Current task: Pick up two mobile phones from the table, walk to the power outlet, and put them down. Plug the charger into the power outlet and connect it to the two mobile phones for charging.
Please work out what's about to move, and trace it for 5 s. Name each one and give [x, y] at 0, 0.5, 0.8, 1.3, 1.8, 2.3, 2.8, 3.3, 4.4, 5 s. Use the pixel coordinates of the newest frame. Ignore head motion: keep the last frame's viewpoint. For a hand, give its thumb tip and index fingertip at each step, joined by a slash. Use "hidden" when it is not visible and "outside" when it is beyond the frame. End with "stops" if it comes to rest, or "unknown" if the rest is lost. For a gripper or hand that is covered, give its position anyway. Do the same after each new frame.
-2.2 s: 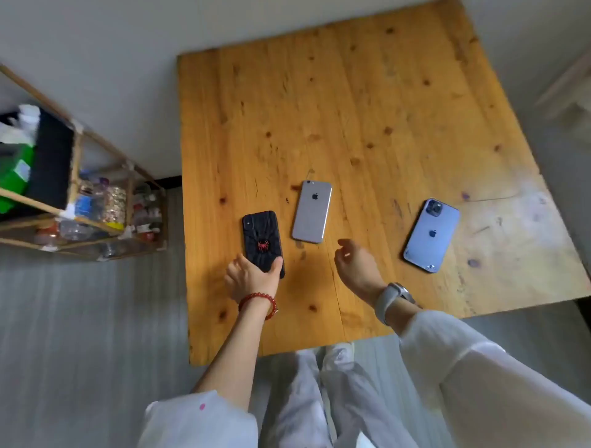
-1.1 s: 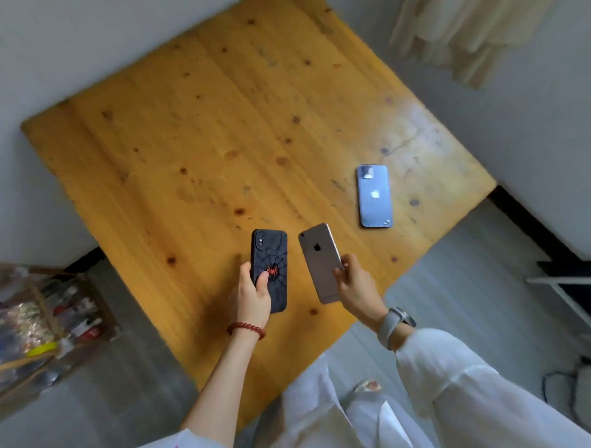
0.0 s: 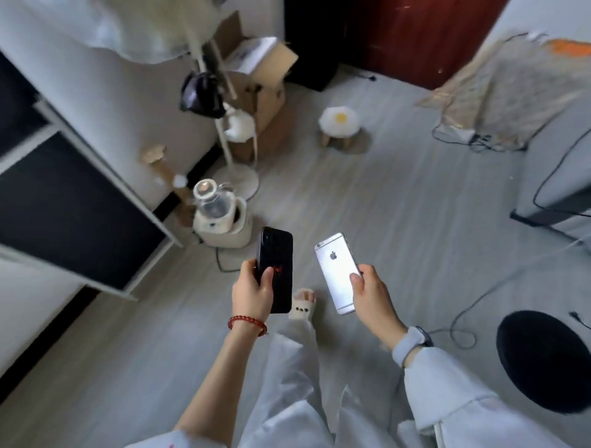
black phone with red spider case: [276, 269] [369, 110] [443, 63] [523, 10] outside [573, 42] [564, 62] stops
silver iPhone: [339, 272] [411, 128] [480, 87] [558, 30] outside outside [584, 66] stops
white square charger with white cable: hidden hidden [542, 38] [542, 38] [542, 38] [542, 38] [542, 38] [542, 38] outside [588, 42]
left hand: [267, 268]/[262, 266] [362, 107]/[356, 109] [437, 62]/[432, 63] [520, 7]/[514, 11] outside [568, 42]/[561, 45] [558, 62]/[551, 65] [537, 46]/[529, 42] [573, 28]/[575, 29] [557, 22]/[556, 27]
right hand: [354, 273]/[353, 271] [423, 135]/[420, 138] [490, 93]/[487, 98] [566, 33]/[561, 38] outside outside outside/[590, 70] [578, 54]/[575, 56] outside outside/[589, 34]

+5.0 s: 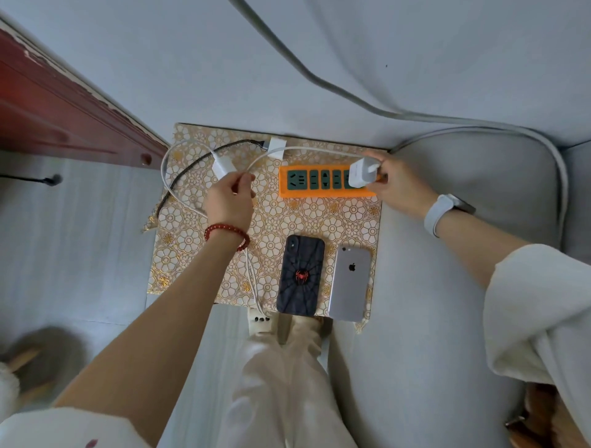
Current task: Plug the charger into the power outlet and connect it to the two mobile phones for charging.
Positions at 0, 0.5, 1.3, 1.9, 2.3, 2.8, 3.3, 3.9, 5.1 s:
silver iPhone: [350, 283] [350, 283] [350, 283] [350, 283] [350, 283] [350, 283] [350, 283] [350, 283] [321, 267]
white square charger with white cable: [363, 173] [361, 173] [351, 176] [351, 178] [352, 180] [352, 186] [352, 183] [352, 179] [360, 182]
left hand: [245, 172]/[254, 173] [245, 174]/[253, 176] [253, 193]/[265, 205] [257, 295]/[262, 298] [207, 214]/[230, 216] [300, 349]/[315, 348] [227, 321]/[245, 326] [268, 326]/[261, 339] [307, 277]/[303, 267]
right hand: [370, 186]/[359, 153] [371, 185]/[357, 150] [350, 175]/[353, 169] [301, 333]/[291, 303] [317, 345]/[304, 355] [322, 264]/[306, 271] [329, 309]/[327, 310] [368, 313]/[355, 315] [352, 319]/[341, 331]

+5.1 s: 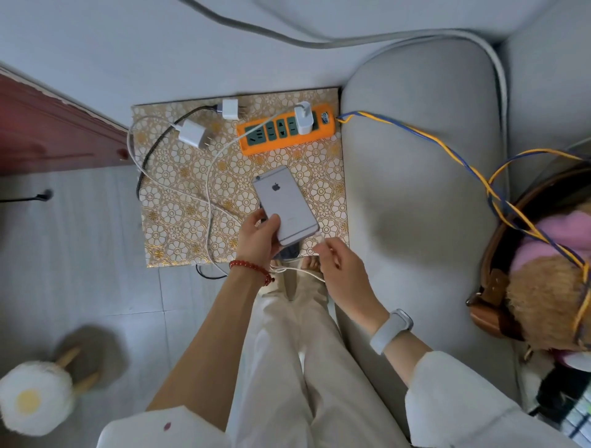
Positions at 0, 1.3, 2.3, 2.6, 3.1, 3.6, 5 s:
silver iPhone: [285, 205] [275, 201] [331, 207] stops
white oblong charger with white cable: [192, 134] [192, 134] [192, 134] [192, 134] [192, 134] [192, 134] [264, 127]
left hand: [276, 217]/[272, 210] [271, 215]/[263, 209] [320, 226]/[315, 212] [259, 191]/[244, 175] [233, 209]/[240, 210] [243, 199]/[238, 185] [166, 153]/[170, 142]
right hand: [318, 241]/[311, 254] [302, 239]/[293, 246] [370, 225]/[364, 204] [360, 222]/[356, 206] [275, 184]/[283, 177] [340, 185]/[342, 184] [250, 146]/[240, 120]

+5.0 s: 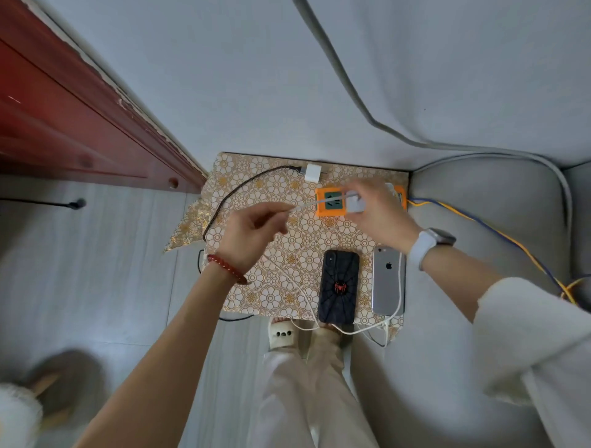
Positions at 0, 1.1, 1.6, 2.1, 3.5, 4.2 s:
left hand: [283, 214]/[294, 208] [295, 200]/[300, 201] [299, 243]/[297, 239] [288, 252]/[301, 258] [218, 266]/[224, 261] [228, 325]/[227, 315]
right hand: [345, 217]/[339, 192] [361, 206]/[353, 177] [362, 207]/[360, 173] [318, 338]/[309, 329] [367, 343]/[361, 355] [403, 326]/[397, 339]

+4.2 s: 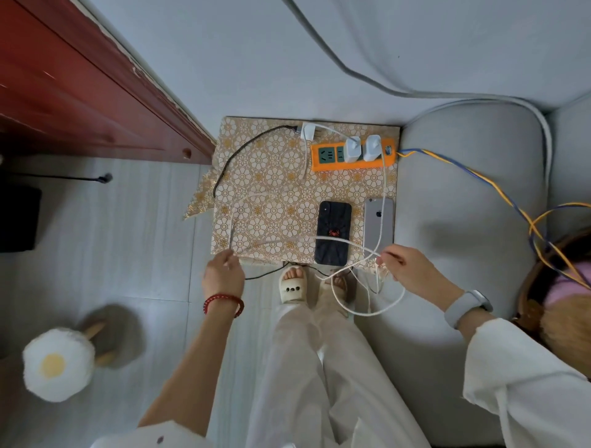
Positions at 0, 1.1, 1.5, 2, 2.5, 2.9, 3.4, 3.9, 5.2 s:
black phone with red spider case: [333, 233] [333, 233] [333, 233] [333, 233] [334, 233] [322, 238] [298, 222] [304, 216] [323, 232]
left hand: [234, 257]/[233, 251] [229, 243]/[240, 242] [327, 261]/[329, 262] [313, 285]/[316, 283] [312, 245]/[318, 238] [312, 244]/[316, 245] [290, 233]/[296, 232] [295, 228]/[301, 226] [313, 247]/[316, 243]
right hand: [380, 255]/[376, 266] [375, 257]/[372, 269] [352, 253]/[343, 257] [372, 218]/[360, 218] [343, 248]/[336, 252] [347, 249]/[341, 260] [311, 254]/[315, 276] [312, 252]/[324, 272] [326, 270]/[321, 279]

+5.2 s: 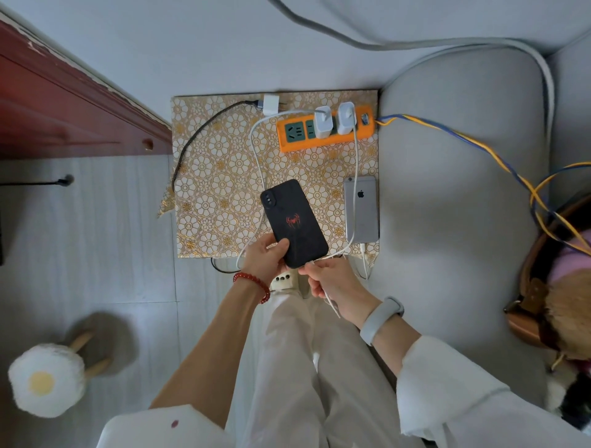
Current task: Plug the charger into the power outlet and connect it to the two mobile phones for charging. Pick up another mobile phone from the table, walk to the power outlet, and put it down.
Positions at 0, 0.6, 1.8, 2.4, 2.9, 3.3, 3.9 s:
black phone with red spider case: [295, 224] [318, 213] [301, 266] hidden hidden hidden hidden
left hand: [287, 241]/[291, 235] [306, 225]/[309, 219] [84, 293]/[64, 258] unknown
right hand: [304, 266]/[298, 277] [364, 223]/[356, 228] [186, 260]/[181, 236] unknown

